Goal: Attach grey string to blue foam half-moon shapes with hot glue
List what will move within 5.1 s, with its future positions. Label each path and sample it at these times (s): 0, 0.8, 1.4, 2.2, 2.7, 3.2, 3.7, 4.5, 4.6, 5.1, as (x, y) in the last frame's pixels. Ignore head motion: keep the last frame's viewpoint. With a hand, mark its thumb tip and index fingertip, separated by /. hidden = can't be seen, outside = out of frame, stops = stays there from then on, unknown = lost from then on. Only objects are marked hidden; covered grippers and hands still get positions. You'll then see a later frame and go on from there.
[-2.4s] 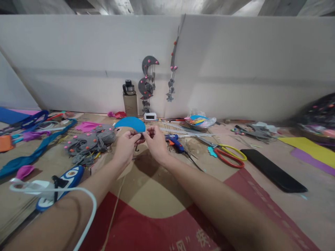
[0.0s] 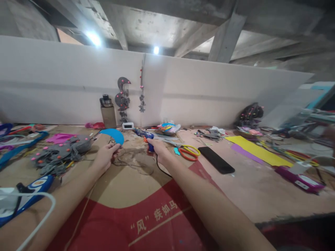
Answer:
blue foam half-moon: (114, 135) (113, 136) (112, 135) (114, 135) (112, 134) (108, 133) (120, 134) stops
blue hot glue gun: (147, 137) (135, 138) (129, 143) (129, 144) (130, 144) (134, 141) (147, 151) stops
thin grey string: (132, 163) (125, 160) (120, 155) (119, 157) (119, 156) (119, 161) (132, 165) (130, 162) stops
left hand: (120, 145)/(119, 147) (120, 144)/(118, 148) (120, 145)/(117, 148) (120, 146)/(117, 149) (118, 145)/(116, 147) (114, 142)/(113, 145) (123, 144)/(122, 145) (125, 146)/(125, 148) stops
right hand: (148, 139)/(147, 140) (133, 146)/(133, 141) (130, 150)/(130, 145) (130, 151)/(132, 147) (131, 151)/(132, 147) (134, 147)/(134, 145) (128, 146)/(130, 141) (131, 144)/(132, 148) (131, 145)/(132, 147) (130, 145)/(130, 147)

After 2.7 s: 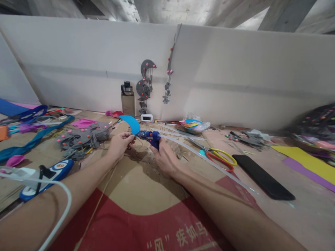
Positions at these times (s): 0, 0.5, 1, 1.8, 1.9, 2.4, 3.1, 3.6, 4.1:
blue foam half-moon: (132, 123) (127, 122) (140, 124) (142, 125) (141, 125) (140, 125) (151, 131) (156, 135) (155, 133)
blue hot glue gun: (151, 137) (156, 134) (172, 149) stops
thin grey string: (137, 148) (137, 154) (152, 162) (149, 157) (148, 157) (148, 157) (150, 157) (145, 158) (145, 156)
left hand: (137, 136)/(134, 138) (134, 132)/(132, 135) (144, 136)/(141, 137) (146, 139)/(145, 140) (147, 139)/(145, 140) (146, 139)/(145, 141) (149, 144)/(149, 144) (147, 139)/(147, 140) (147, 140)/(146, 140)
right hand: (151, 146)/(152, 141) (155, 141)/(155, 138) (149, 139)/(151, 133) (152, 137)/(153, 141) (152, 138)/(153, 141) (151, 139)/(151, 140) (150, 141)/(149, 142) (150, 143)/(148, 143) (150, 146)/(143, 146)

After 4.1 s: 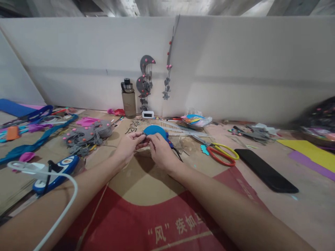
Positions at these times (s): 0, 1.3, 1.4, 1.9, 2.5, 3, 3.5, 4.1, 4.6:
blue foam half-moon: (155, 130) (156, 128) (148, 122) (141, 121) (136, 127) (140, 124) stops
blue hot glue gun: (171, 144) (171, 144) (171, 144) (170, 124) (152, 126) (151, 129) stops
thin grey string: (146, 152) (156, 156) (155, 155) (149, 154) (149, 157) stops
left hand: (147, 136)/(146, 136) (143, 132)/(145, 134) (136, 129)/(139, 130) (132, 127)/(133, 129) (133, 132)/(134, 134) (136, 131)/(136, 134) stops
right hand: (150, 142)/(144, 142) (166, 120)/(161, 129) (168, 123)/(167, 130) (169, 133)/(171, 130) (150, 137)/(149, 133) (150, 139)/(150, 136) (149, 140)/(148, 136) (150, 141)/(150, 139) (150, 141)/(149, 139)

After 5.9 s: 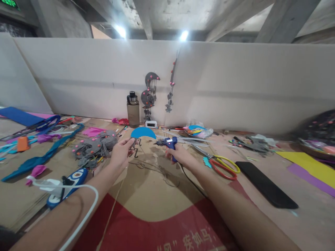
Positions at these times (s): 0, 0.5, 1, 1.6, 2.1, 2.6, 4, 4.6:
blue foam half-moon: (143, 132) (150, 137) (149, 134) (152, 136) (154, 136) (157, 136) (137, 134) (131, 130)
blue hot glue gun: (169, 144) (173, 151) stops
thin grey string: (154, 167) (147, 165) (144, 163) (145, 164) (145, 164) (145, 163) (146, 162) (141, 158)
left hand: (136, 139)/(135, 139) (141, 142)/(142, 140) (140, 139)/(141, 139) (141, 141)/(142, 142) (141, 141)/(142, 141) (144, 143)/(140, 140) (145, 143)/(143, 147) (138, 140)/(136, 141)
right hand: (167, 149)/(166, 151) (142, 144)/(144, 142) (146, 140)/(145, 142) (146, 141)/(145, 143) (147, 141)/(145, 144) (151, 141)/(150, 145) (148, 143)/(148, 144) (144, 152)/(143, 157)

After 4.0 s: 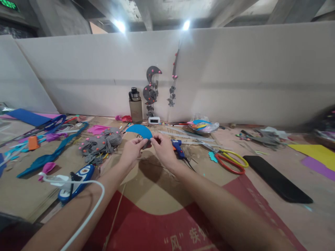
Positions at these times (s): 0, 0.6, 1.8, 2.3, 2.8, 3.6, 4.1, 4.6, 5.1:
blue foam half-moon: (140, 130) (134, 127) (138, 129) (139, 129) (139, 129) (139, 129) (137, 128) (138, 128) (140, 129)
blue hot glue gun: (177, 146) (177, 146) (162, 138) (160, 140) stops
left hand: (148, 139)/(146, 143) (141, 137)/(140, 137) (146, 140)/(144, 141) (147, 140)/(145, 142) (147, 140)/(145, 142) (147, 140)/(144, 142) (145, 139)/(143, 140) (146, 139)/(144, 141) (148, 140)/(145, 142)
right hand: (152, 139)/(151, 139) (148, 148)/(147, 153) (162, 147)/(161, 140) stops

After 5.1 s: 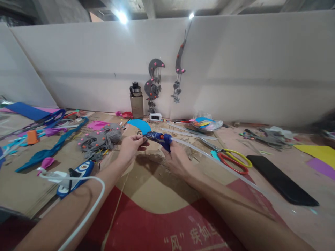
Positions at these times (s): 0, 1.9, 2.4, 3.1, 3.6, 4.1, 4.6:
blue foam half-moon: (140, 125) (140, 126) (142, 125) (152, 128) (158, 128) (152, 127) (148, 127)
blue hot glue gun: (162, 139) (180, 145) (180, 145) (180, 145) (180, 145) (180, 145) (173, 142)
thin grey string: (150, 154) (151, 157) (153, 158) (152, 158) (151, 156) (150, 155) (157, 160)
left hand: (148, 137)/(146, 139) (148, 137)/(146, 139) (150, 137)/(149, 138) (150, 139)/(149, 138) (151, 136)/(148, 136) (147, 134)/(145, 136) (142, 133)/(141, 134)

